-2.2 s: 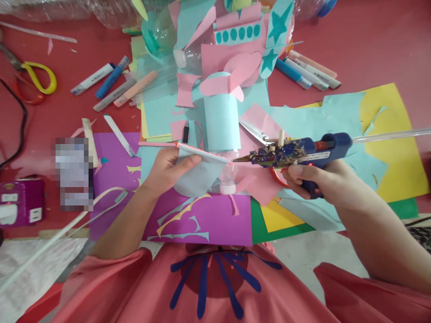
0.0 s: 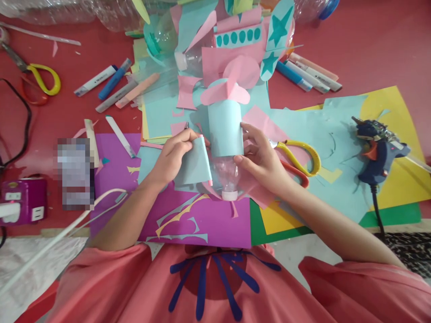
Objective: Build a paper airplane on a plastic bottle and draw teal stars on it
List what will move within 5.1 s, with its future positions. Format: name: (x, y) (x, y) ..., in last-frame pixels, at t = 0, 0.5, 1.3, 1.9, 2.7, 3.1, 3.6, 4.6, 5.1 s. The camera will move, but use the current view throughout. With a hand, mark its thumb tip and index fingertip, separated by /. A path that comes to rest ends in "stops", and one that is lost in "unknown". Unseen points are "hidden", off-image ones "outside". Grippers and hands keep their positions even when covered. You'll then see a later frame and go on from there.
light blue paper wing with pink edge: (193, 165) (191, 159) (189, 142) (191, 143) (192, 143) (192, 144) (191, 144) (188, 141) (179, 140)
left hand: (191, 145)/(200, 149) (188, 140)/(191, 148) (194, 121)/(188, 129) (195, 122)/(189, 129) (195, 122)/(191, 130) (206, 124)/(198, 132) (206, 125)/(199, 133) (199, 167)/(204, 174) (205, 174)/(207, 155)

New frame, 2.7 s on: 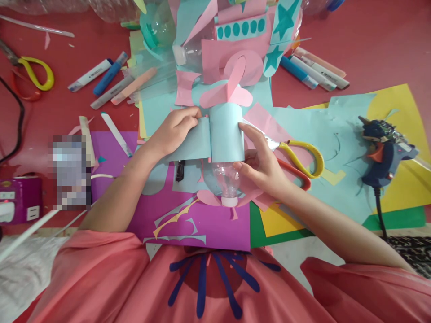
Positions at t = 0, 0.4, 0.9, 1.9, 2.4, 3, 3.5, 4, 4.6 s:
light blue paper wing with pink edge: (191, 143) (190, 143) (190, 144) (186, 140) (177, 139) (169, 136) stops
left hand: (194, 121)/(190, 129) (205, 123)/(196, 130) (206, 123)/(198, 132) (197, 168)/(203, 175) (204, 174)/(206, 155) (206, 146)/(204, 158) (208, 145)/(206, 162) unknown

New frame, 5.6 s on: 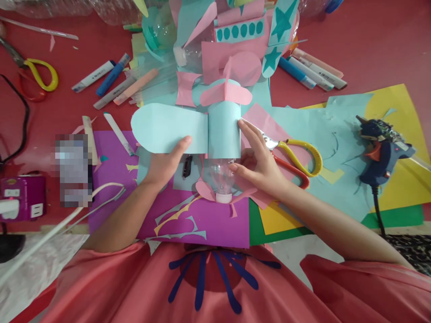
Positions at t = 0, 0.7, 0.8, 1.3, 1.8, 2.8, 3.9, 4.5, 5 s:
dark blue hot glue gun: (384, 146) (384, 146) (384, 146) (384, 146) (384, 146) (384, 146) (384, 146) (382, 148) (404, 151)
light blue paper wing with pink edge: (170, 130) (185, 127) (185, 127) (177, 126) (173, 126) (185, 132) (174, 112) stops
light blue paper wing with pink edge: (144, 167) (153, 171) (154, 171) (141, 133) (168, 135) (239, 139) (217, 184) (202, 169) (213, 175)
plastic bottle with blue paper wrap and pink tail: (224, 134) (224, 126) (224, 126) (221, 125) (220, 125) (220, 113) (210, 105) stops
left hand: (189, 134)/(183, 133) (154, 143)/(157, 141) (159, 146)/(160, 145) (130, 121)/(126, 116) unknown
right hand: (227, 168)/(234, 120) (228, 165)/(229, 126) (228, 164)/(229, 128) (232, 163)/(226, 134) (232, 163)/(226, 136) (263, 133)/(259, 137) (238, 176)/(244, 173) (359, 155)/(392, 180) (368, 157)/(378, 164)

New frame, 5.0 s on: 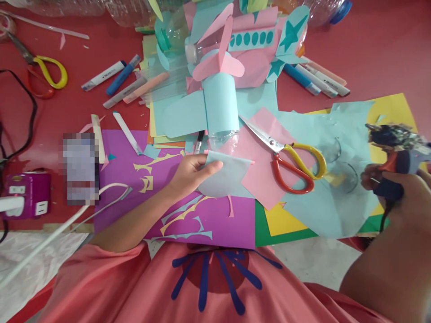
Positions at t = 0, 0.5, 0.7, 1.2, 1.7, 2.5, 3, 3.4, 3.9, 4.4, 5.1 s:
dark blue hot glue gun: (406, 156) (339, 140) (306, 139) (286, 148) stops
light blue paper wing with pink edge: (224, 175) (221, 175) (217, 178) (217, 180) (217, 181) (217, 181) (217, 180) (216, 177) (215, 173) (213, 167) (210, 163)
left hand: (228, 163)/(207, 177) (227, 161)/(209, 169) (225, 163)/(212, 169) (223, 168)/(217, 178) (225, 168)/(210, 180) (223, 168)/(213, 178) (224, 166)/(211, 177) (222, 163)/(210, 174) (217, 159)/(209, 169) (212, 156)/(206, 164) (208, 152)/(206, 160)
right hand: (370, 161)/(380, 168) (321, 163)/(311, 166) (290, 161)/(284, 170) (268, 167)/(271, 175) (265, 170)/(271, 177) (264, 170)/(272, 175) stops

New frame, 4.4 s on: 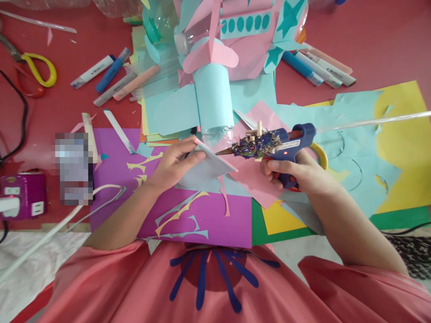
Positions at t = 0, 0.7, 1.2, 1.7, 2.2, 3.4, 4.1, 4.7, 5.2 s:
dark blue hot glue gun: (281, 147) (282, 147) (282, 147) (284, 146) (284, 146) (287, 144) (282, 147) (402, 124) (384, 146)
light blue paper wing with pink edge: (207, 165) (203, 161) (204, 161) (199, 158) (194, 155) (185, 150) (180, 148) (191, 153) (206, 169)
left hand: (205, 154)/(200, 163) (201, 150)/(199, 159) (202, 151)/(198, 159) (198, 144)/(193, 154) (195, 141)/(183, 154) (184, 133)/(182, 143) (172, 127)/(174, 134) (185, 131)/(183, 143) (201, 145)/(179, 167)
right hand: (262, 168)/(271, 173) (262, 166)/(271, 173) (262, 167)/(272, 174) (262, 165)/(274, 172) (263, 164)/(273, 172) (267, 163)/(278, 172) (261, 166)/(270, 172) (394, 121)/(395, 138) (409, 147)/(398, 161)

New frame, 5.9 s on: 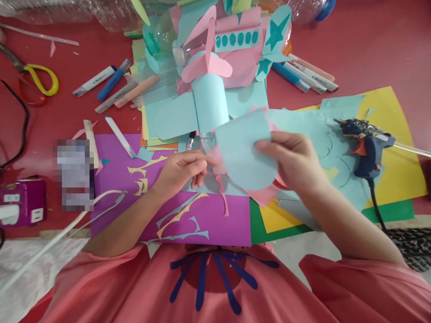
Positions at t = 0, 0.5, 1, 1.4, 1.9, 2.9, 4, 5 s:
light blue paper wing with pink edge: (174, 114) (174, 114) (178, 111) (174, 124) (180, 133) (173, 146) stops
light blue paper wing with pink edge: (246, 150) (318, 67) (305, 95) (304, 111) (297, 130) (273, 138) (265, 142) (265, 144)
plastic bottle with blue paper wrap and pink tail: (211, 107) (211, 107) (214, 108) (214, 117) (214, 130) (223, 144) stops
left hand: (211, 160)/(208, 173) (204, 139)/(195, 146) (206, 157)/(203, 123) (194, 157)/(197, 131) (200, 156)/(198, 131) (216, 176)/(201, 139) stops
right hand: (252, 144)/(262, 156) (324, 78)/(315, 77) (309, 94)/(311, 99) (309, 107)/(306, 110) (293, 122)/(296, 127) (265, 124)/(269, 130) (257, 126)/(259, 134) (256, 127)/(258, 135)

